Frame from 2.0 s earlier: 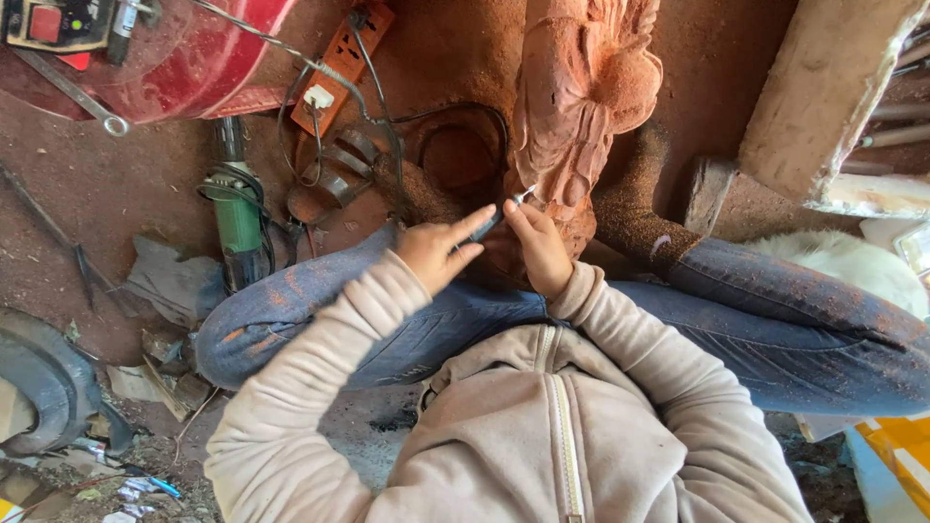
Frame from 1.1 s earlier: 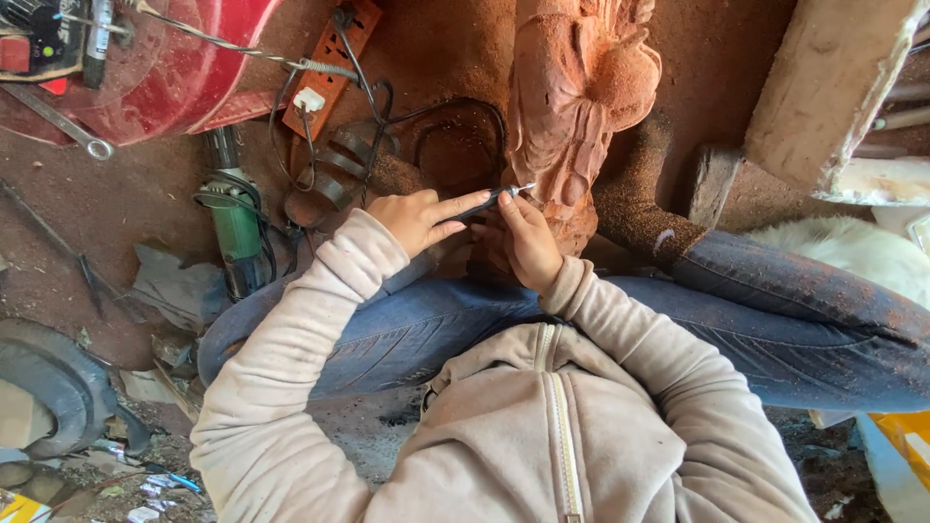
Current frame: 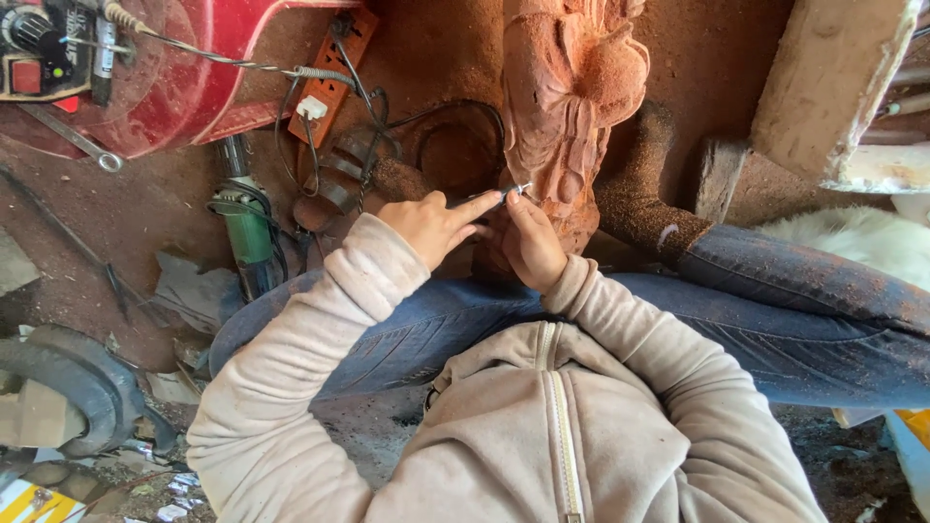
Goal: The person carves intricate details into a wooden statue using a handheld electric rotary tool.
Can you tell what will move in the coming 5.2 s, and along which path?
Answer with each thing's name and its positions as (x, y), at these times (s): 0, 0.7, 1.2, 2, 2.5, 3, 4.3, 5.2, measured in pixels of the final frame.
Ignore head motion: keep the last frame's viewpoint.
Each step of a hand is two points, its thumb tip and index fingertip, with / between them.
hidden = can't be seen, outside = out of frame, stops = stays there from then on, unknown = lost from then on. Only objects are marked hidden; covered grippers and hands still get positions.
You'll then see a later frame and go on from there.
black handheld rotary tool: (491, 202) (514, 250) (528, 240) (527, 240) (528, 240) (525, 241) (518, 251) (517, 249)
left hand: (469, 227)/(500, 191) (516, 288)/(509, 235) (532, 272)/(520, 226) (529, 272)/(517, 226) (532, 268)/(520, 221) (530, 267)/(518, 221) (522, 277)/(516, 229) (519, 278)/(514, 229)
right hand: (513, 191)/(496, 203) (522, 222)/(516, 237) (526, 209)/(533, 228) (521, 212)/(539, 234) (525, 207)/(537, 232) (520, 208)/(536, 231) (523, 214)/(540, 242) (520, 212)/(540, 241)

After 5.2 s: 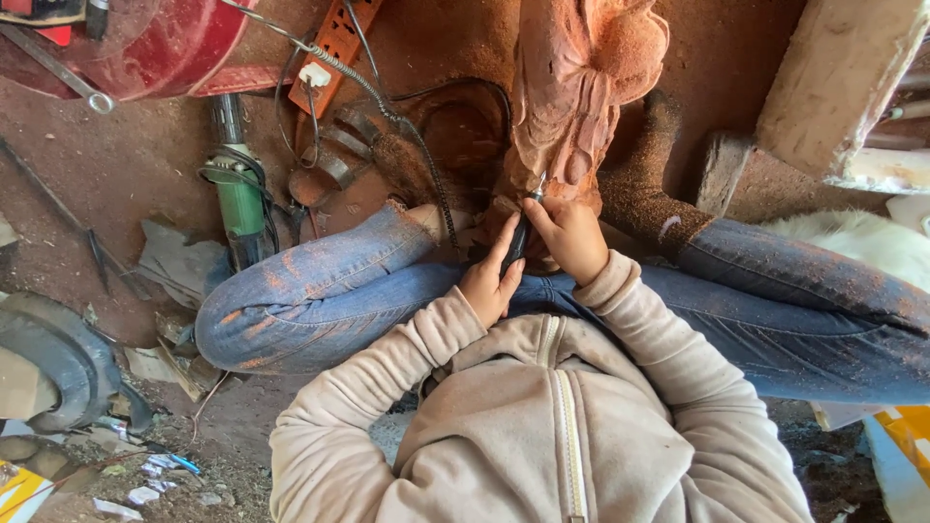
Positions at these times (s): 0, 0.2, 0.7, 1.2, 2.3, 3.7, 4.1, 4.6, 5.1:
black handheld rotary tool: (519, 237) (519, 236) (514, 233) (510, 227) (527, 236) (533, 153) (532, 154) (526, 169) (537, 167)
left hand: (520, 266)/(517, 216) (517, 264)/(516, 216) (518, 258)/(515, 208) (514, 258)/(508, 209) (524, 273)/(522, 215) (532, 187)/(530, 137) (530, 197)/(523, 143) (524, 199)/(517, 147) (540, 195)/(538, 138)
right hand: (524, 199)/(542, 230) (523, 200)/(541, 230) (519, 200)/(531, 230) (518, 197)/(527, 223) (546, 191)/(530, 216) (544, 108)/(537, 138) (546, 116)/(535, 131) (536, 122)/(523, 136) (547, 124)/(535, 153)

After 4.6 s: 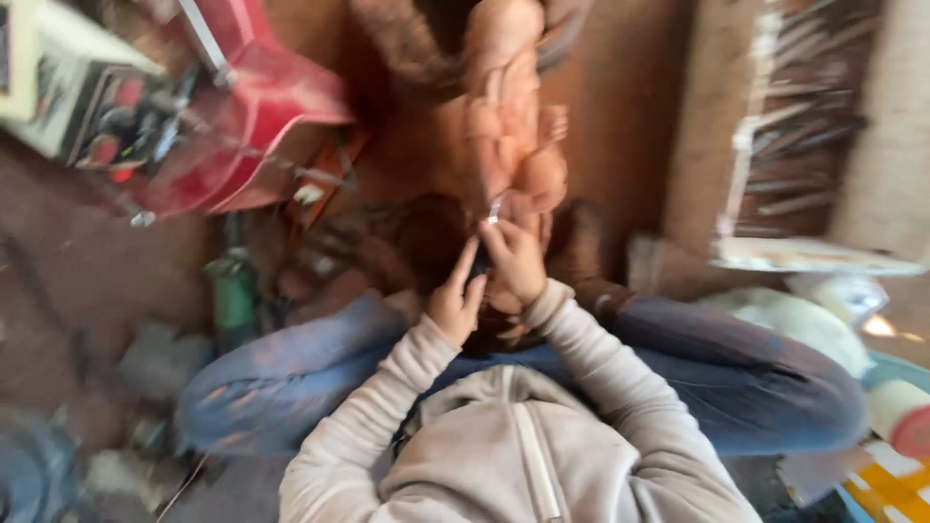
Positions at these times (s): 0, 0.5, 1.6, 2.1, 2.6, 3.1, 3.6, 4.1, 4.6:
black handheld rotary tool: (481, 254) (488, 252) (475, 246) stops
left hand: (483, 276)/(473, 238) (492, 274)/(486, 232) (478, 271)/(479, 231) (476, 267)/(478, 224) (476, 261)/(482, 220) (475, 259)/(481, 217) (466, 265)/(473, 226) (466, 260)/(476, 226) (467, 258)/(475, 225)
right hand: (483, 222)/(476, 231) (492, 221)/(486, 242) (490, 214)/(482, 238) (491, 209)/(485, 236) (494, 206)/(483, 230) (492, 204)/(479, 227) (485, 215)/(475, 231) stops

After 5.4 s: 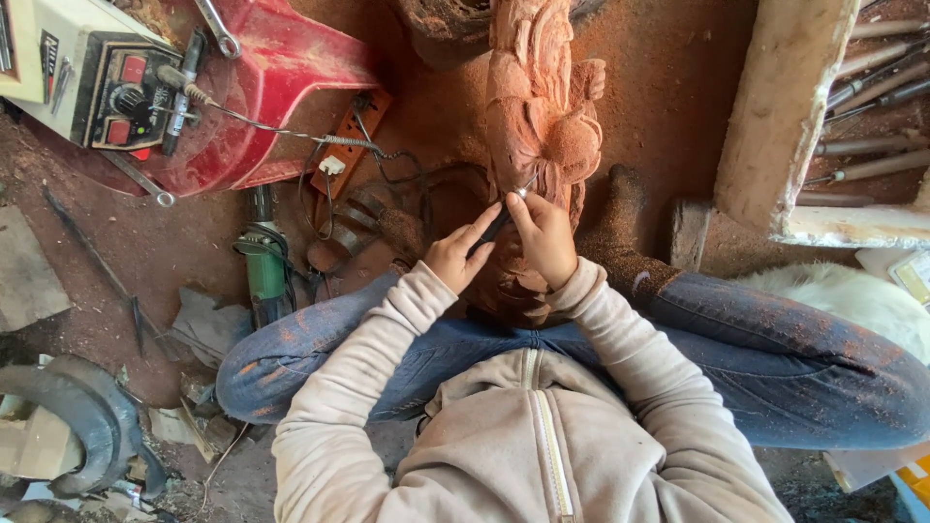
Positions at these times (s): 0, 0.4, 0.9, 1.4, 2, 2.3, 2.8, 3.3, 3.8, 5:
black handheld rotary tool: (496, 225) (503, 225) (502, 222) (526, 233) (531, 235) (532, 245) (553, 231) (530, 227) (476, 201) (479, 169)
carved wooden statue: (538, 139) (538, 139) (538, 139) (538, 139) (538, 139) (538, 139) (542, 127) (532, 124) (518, 137) (510, 126)
left hand: (493, 244)/(500, 207) (503, 244)/(508, 205) (498, 243)/(507, 208) (527, 261)/(518, 217) (534, 259)/(524, 217) (533, 269)/(525, 227) (557, 262)/(544, 217) (529, 255)/(525, 207) (478, 227)/(468, 186) (479, 194)/(473, 152)
right hand: (510, 194)/(511, 226) (519, 191)/(516, 223) (520, 193)/(520, 226) (528, 196)/(531, 229) (532, 197)/(539, 231) (534, 207)/(541, 240) (554, 192)/(564, 224) (541, 198)/(538, 224) (475, 178)/(488, 204) (481, 147)/(488, 172)

